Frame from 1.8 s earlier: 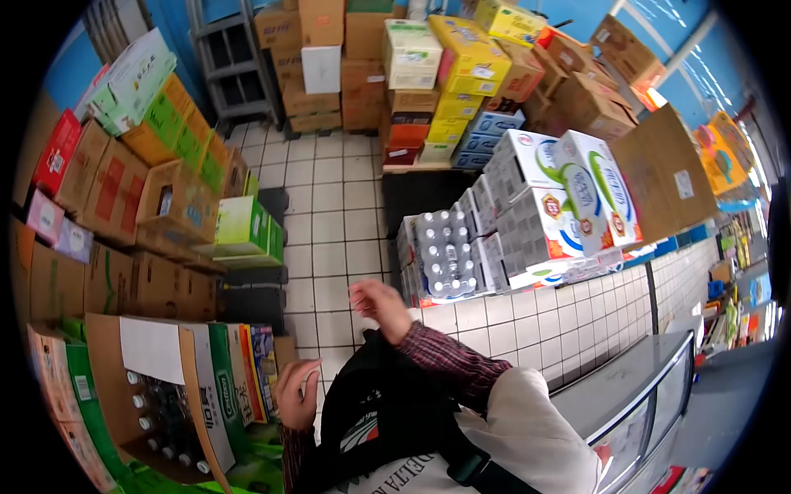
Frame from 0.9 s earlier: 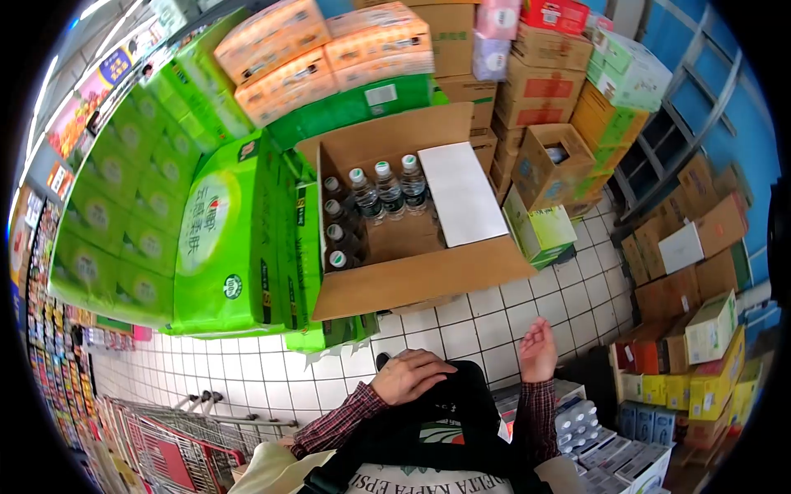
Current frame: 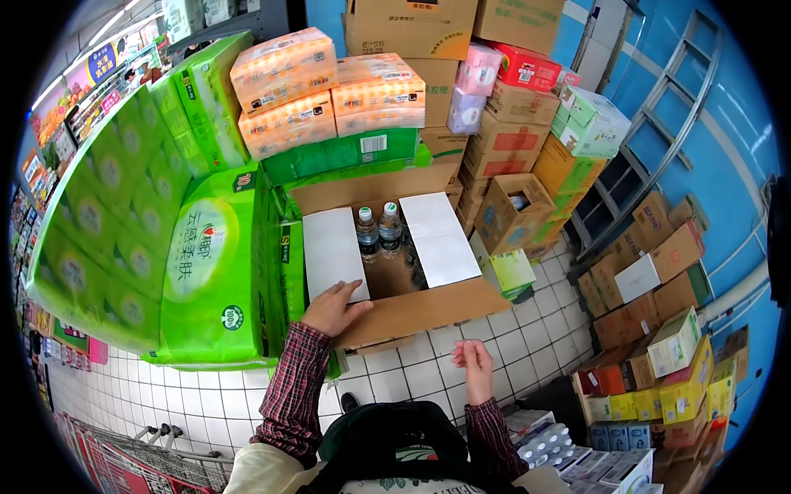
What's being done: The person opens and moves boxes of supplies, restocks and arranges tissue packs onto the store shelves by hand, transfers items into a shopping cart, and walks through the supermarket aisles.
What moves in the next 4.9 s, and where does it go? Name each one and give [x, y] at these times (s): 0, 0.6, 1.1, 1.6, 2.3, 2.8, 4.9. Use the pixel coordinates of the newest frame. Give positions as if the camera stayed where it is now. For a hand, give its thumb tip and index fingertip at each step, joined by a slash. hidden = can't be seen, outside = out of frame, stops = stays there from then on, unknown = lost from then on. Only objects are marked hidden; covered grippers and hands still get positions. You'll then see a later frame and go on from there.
left hand: [368, 305]/[356, 282] [385, 346]/[384, 321] [376, 320]/[372, 290] [376, 272]/[366, 250] [368, 267]/[365, 246] [366, 266]/[364, 247] [380, 273]/[367, 254]
right hand: [471, 341]/[460, 343] [417, 286]/[424, 264] [370, 212]/[387, 204] [392, 268]/[400, 250] [471, 424]/[478, 420] [479, 417]/[485, 411] [456, 409]/[459, 400]

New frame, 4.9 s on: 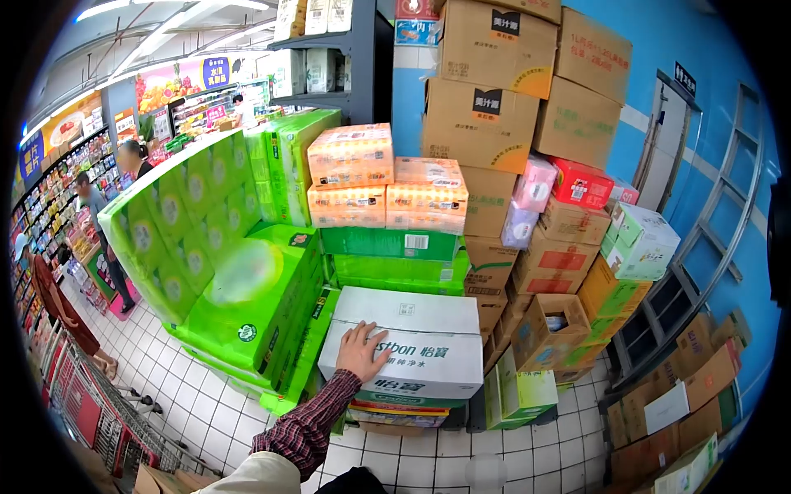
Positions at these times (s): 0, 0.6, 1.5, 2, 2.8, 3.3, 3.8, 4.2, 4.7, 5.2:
pink tissue pack: [535, 184] [535, 184] [534, 179] [563, 229] [427, 154] [429, 163] stops
purple tissue pack: [519, 227] [519, 227] [519, 227] [519, 227] [519, 227] [517, 218] [517, 220] [526, 262] [528, 148] [393, 115]
left hand: [388, 353]/[383, 333] [388, 353]/[382, 332] [392, 339]/[386, 326] [388, 341]/[384, 326] [383, 341]/[380, 327] [387, 339]/[384, 324] [386, 337]/[383, 324] [382, 341]/[380, 326] [383, 341]/[380, 328] [382, 348]/[377, 332]
right hand: outside [515, 360]/[519, 355] [535, 189]/[538, 193] [592, 218]/[587, 217] [429, 186]/[432, 186] [519, 212]/[528, 201] [511, 215]/[528, 201] [544, 267]/[554, 260] [584, 177]/[574, 170] [445, 111]/[447, 125]

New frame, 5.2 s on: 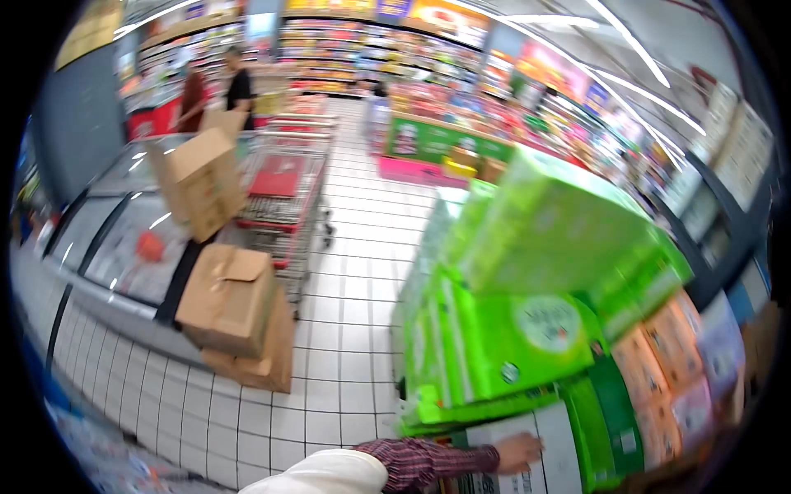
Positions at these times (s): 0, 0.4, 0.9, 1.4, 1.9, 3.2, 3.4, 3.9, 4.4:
left hand: [523, 467]/[537, 457] [506, 476]/[515, 470] [341, 393]/[345, 391] [335, 298]/[341, 299] [384, 224]/[390, 227] [458, 192]/[459, 196] [477, 192]/[478, 197] [511, 208]/[512, 214] [524, 221]/[525, 225]
right hand: [738, 381]/[728, 390] [643, 442]/[654, 425] [382, 405]/[394, 404] [321, 300]/[331, 302] [392, 194]/[397, 197] [461, 173]/[466, 175] [483, 180]/[487, 181] [507, 202]/[509, 205] [524, 194]/[527, 198]

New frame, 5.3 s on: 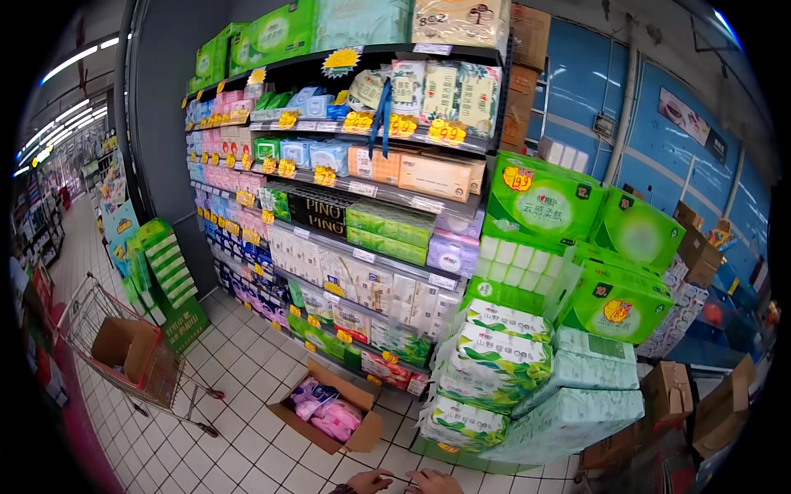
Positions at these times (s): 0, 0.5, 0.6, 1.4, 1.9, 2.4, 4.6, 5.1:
left hand: [387, 482]/[388, 474] outside/[426, 489] outside/[419, 487] [253, 481]/[255, 475] [214, 461]/[220, 458] [186, 377]/[193, 376] unknown
right hand: [407, 488]/[411, 478] [435, 482]/[439, 471] [431, 483]/[434, 472] [242, 489]/[241, 480] [214, 464]/[213, 452] [225, 354]/[229, 344] unknown

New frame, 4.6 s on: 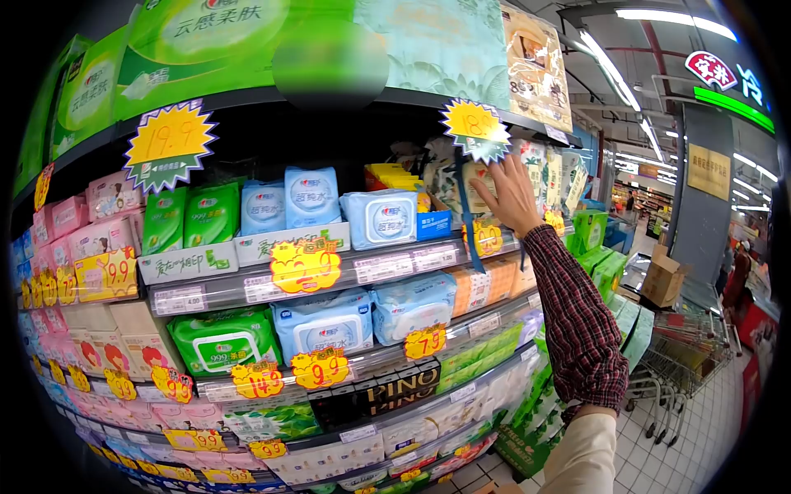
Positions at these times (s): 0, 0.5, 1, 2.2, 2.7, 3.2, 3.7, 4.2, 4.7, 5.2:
cream floral face towel pack: [573, 183] [573, 183] [573, 183] [573, 183] [573, 183] [573, 183] [573, 183] [565, 182] [557, 182] [549, 182]
drawstring towel bag with blue ribbon: [457, 177] [477, 187] stops

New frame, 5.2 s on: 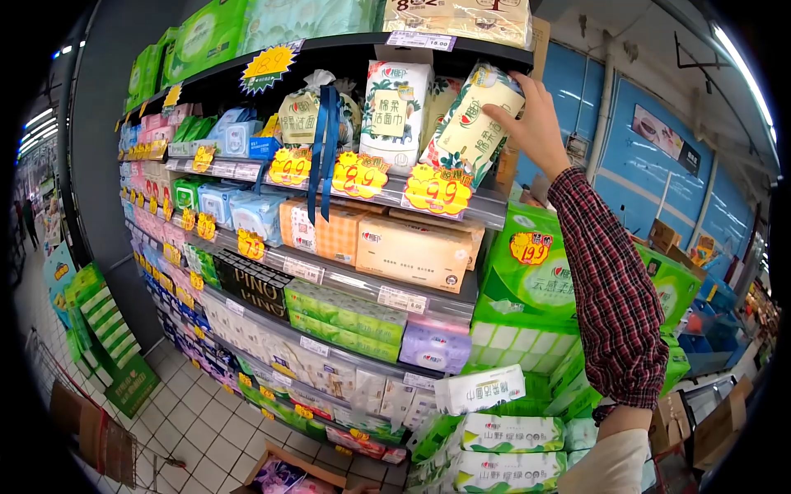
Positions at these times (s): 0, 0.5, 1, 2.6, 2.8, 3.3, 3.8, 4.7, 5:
cream floral face towel pack: [473, 128] [488, 130] [485, 128] [474, 158] [462, 156] [459, 153] [459, 150] [451, 160] [451, 160]
left hand: [371, 491]/[371, 486] outside/[376, 489] outside/[374, 493] outside/[366, 493] outside/[374, 493] outside outside outside outside
right hand: [489, 107]/[514, 76] [512, 117]/[542, 99] [533, 115]/[546, 126] [521, 169]/[526, 154] [512, 170]/[523, 157] [500, 167]/[511, 153] [503, 166]/[513, 152] [520, 331]/[515, 312] [511, 402]/[498, 357]

